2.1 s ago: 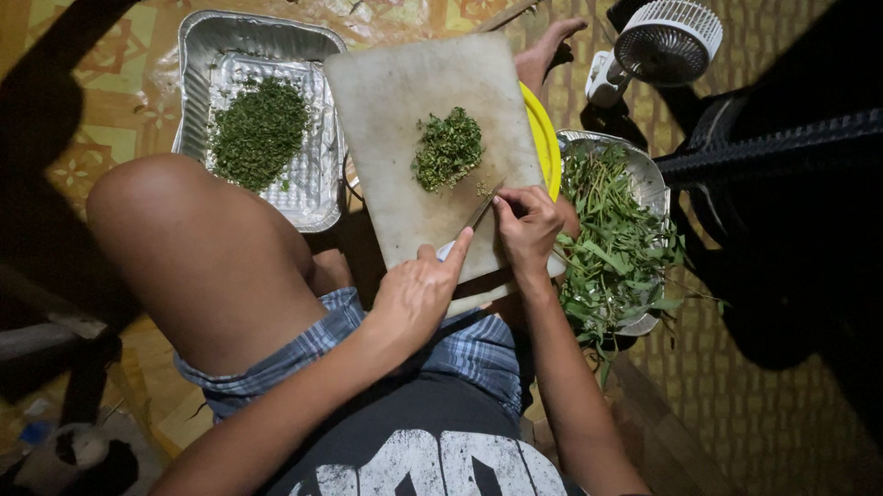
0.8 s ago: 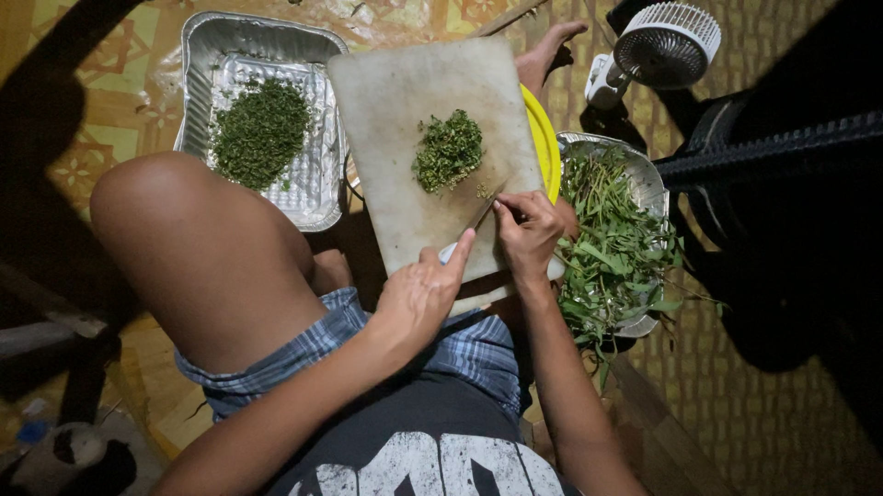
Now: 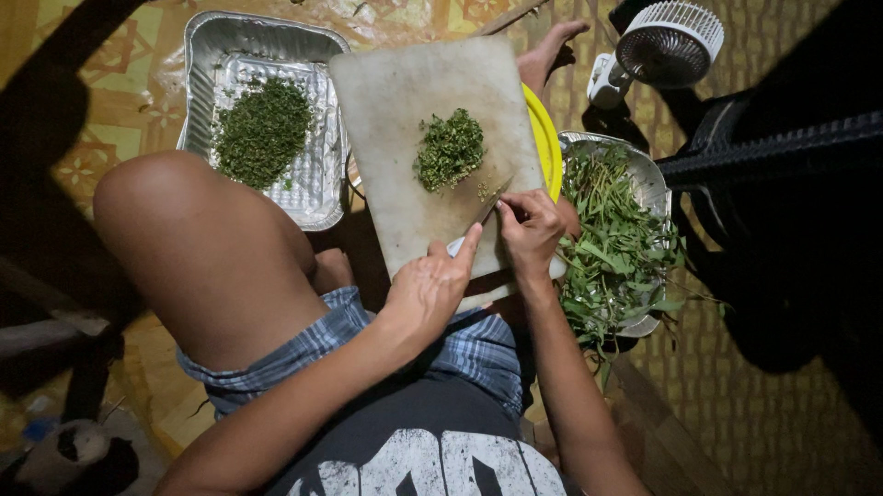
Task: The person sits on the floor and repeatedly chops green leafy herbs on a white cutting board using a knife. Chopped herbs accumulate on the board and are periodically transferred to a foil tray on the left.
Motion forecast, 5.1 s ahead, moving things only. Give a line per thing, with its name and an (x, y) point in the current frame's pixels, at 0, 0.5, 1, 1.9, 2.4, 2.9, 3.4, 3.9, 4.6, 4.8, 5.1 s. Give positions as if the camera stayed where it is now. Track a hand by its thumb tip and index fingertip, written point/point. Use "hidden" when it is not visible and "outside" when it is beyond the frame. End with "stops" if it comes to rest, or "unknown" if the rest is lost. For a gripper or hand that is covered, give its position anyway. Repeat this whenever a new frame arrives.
small knife with white and blue handle: (479, 220) (469, 232) (479, 222) (480, 223) (471, 235) (479, 227) (473, 235) (472, 233) (480, 225) (474, 234) (471, 239)
left hand: (445, 271)/(471, 224) (428, 286)/(459, 234) (443, 272)/(471, 225) (443, 273)/(472, 225) (432, 290)/(462, 240) (442, 279)/(470, 228) (432, 291)/(462, 240) (430, 289)/(461, 236) (443, 276)/(472, 228) (430, 292)/(463, 238) (429, 296)/(461, 243)

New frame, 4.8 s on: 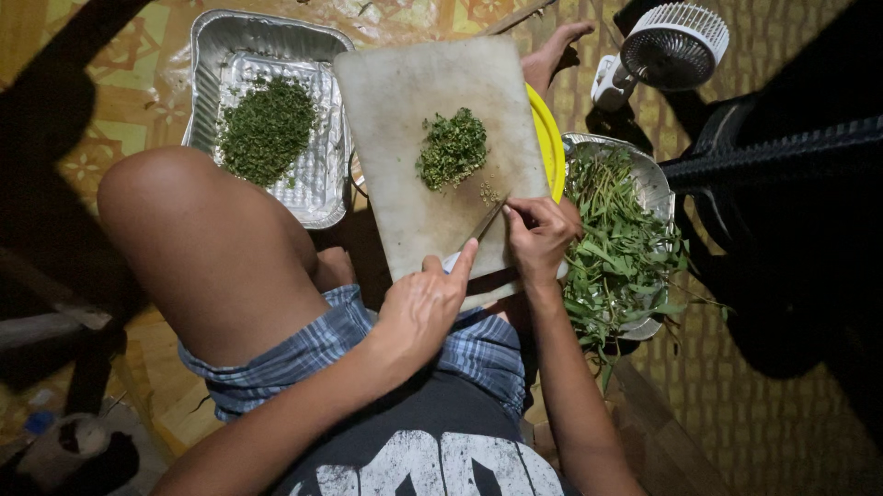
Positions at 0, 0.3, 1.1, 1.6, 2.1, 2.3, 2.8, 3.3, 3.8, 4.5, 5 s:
left hand: (432, 291)/(466, 239) (431, 296)/(464, 244) (432, 291)/(463, 243) (445, 281)/(473, 230) (435, 293)/(464, 244) (439, 289)/(468, 240) (434, 287)/(465, 235) (431, 297)/(466, 246) (450, 278)/(478, 230) (445, 289)/(471, 240) (433, 294)/(465, 245)

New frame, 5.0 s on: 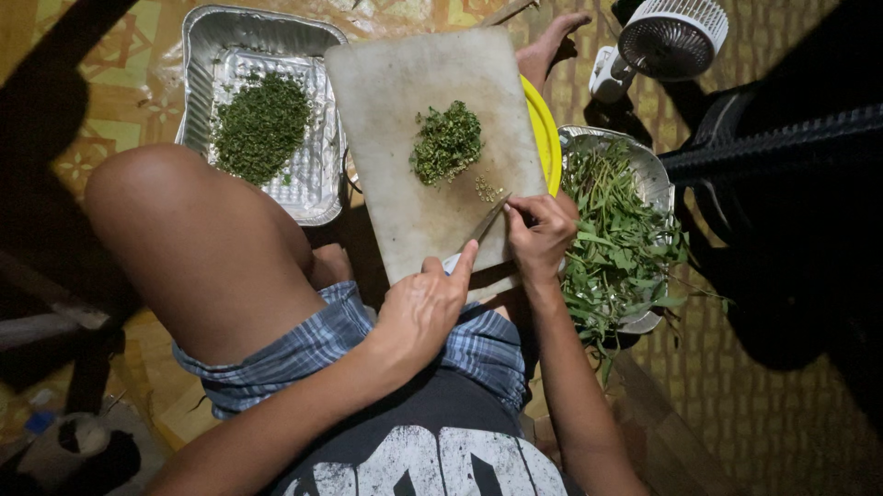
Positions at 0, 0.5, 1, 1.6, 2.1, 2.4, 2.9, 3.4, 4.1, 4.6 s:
small knife with white and blue handle: (476, 236) (487, 221) (478, 238) (478, 238) (488, 226) (482, 234) (483, 232) (478, 241) stops
left hand: (432, 289)/(463, 240) (450, 273)/(476, 224) (435, 291)/(465, 241) (433, 293)/(466, 241) (451, 281)/(477, 231) (442, 287)/(472, 237) (449, 284)/(474, 236) (436, 296)/(466, 244) (444, 289)/(472, 238) (443, 294)/(472, 243)

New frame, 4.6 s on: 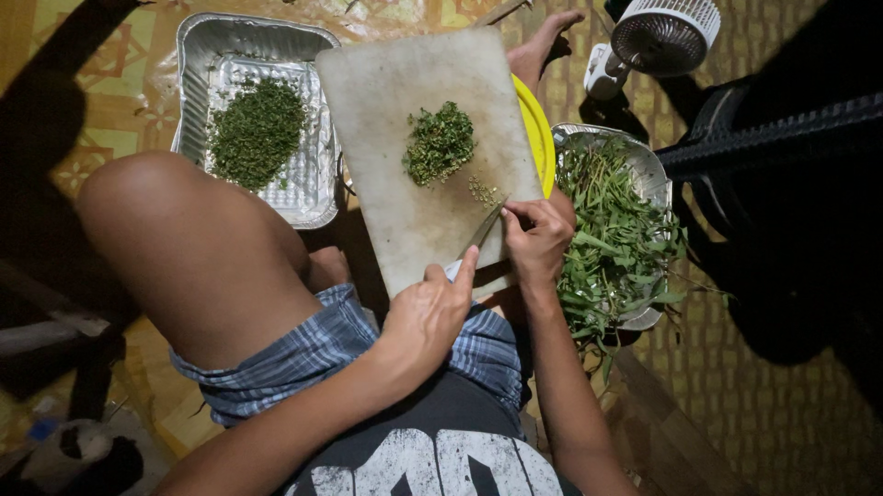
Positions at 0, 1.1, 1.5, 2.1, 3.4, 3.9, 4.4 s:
small knife with white and blue handle: (476, 241) (462, 192) (454, 191) (466, 203) (461, 211) (466, 207) (462, 213)
leafy green herb sprig: (504, 208) (503, 208) (497, 189) stops
left hand: (439, 296)/(466, 245) (414, 250)/(449, 194) (419, 244)/(443, 191) (416, 283)/(448, 219) (408, 262)/(449, 213) (417, 253)/(456, 208) (405, 268)/(450, 215)
right hand: (505, 210)/(510, 202) (507, 212)/(507, 206) (498, 190)/(498, 187) (498, 184)/(499, 174) stops

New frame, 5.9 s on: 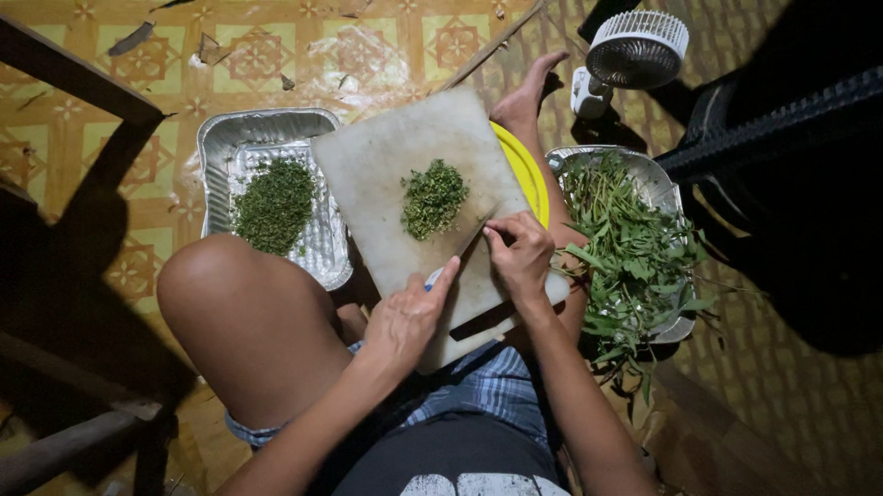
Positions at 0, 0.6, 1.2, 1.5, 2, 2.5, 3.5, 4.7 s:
left hand: (419, 302)/(448, 255) (416, 314)/(443, 263) (410, 316)/(440, 266) (419, 303)/(450, 256) (411, 315)/(442, 263) (424, 297)/(454, 252) (415, 308)/(444, 254) (416, 321)/(444, 270)

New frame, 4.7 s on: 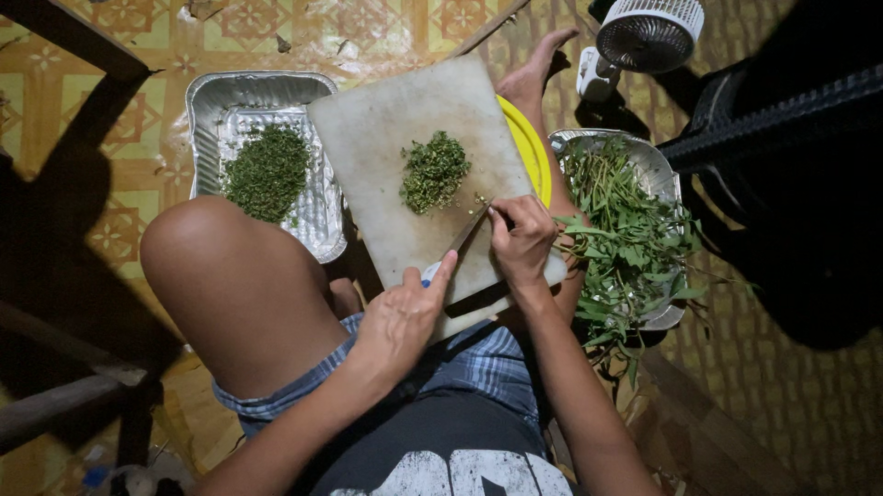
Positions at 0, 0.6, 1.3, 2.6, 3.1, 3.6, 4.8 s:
left hand: (415, 300)/(445, 249) (417, 289)/(448, 240) (421, 286)/(450, 238) (420, 292)/(449, 242) (428, 283)/(455, 233) (423, 296)/(450, 246) (429, 287)/(453, 238)

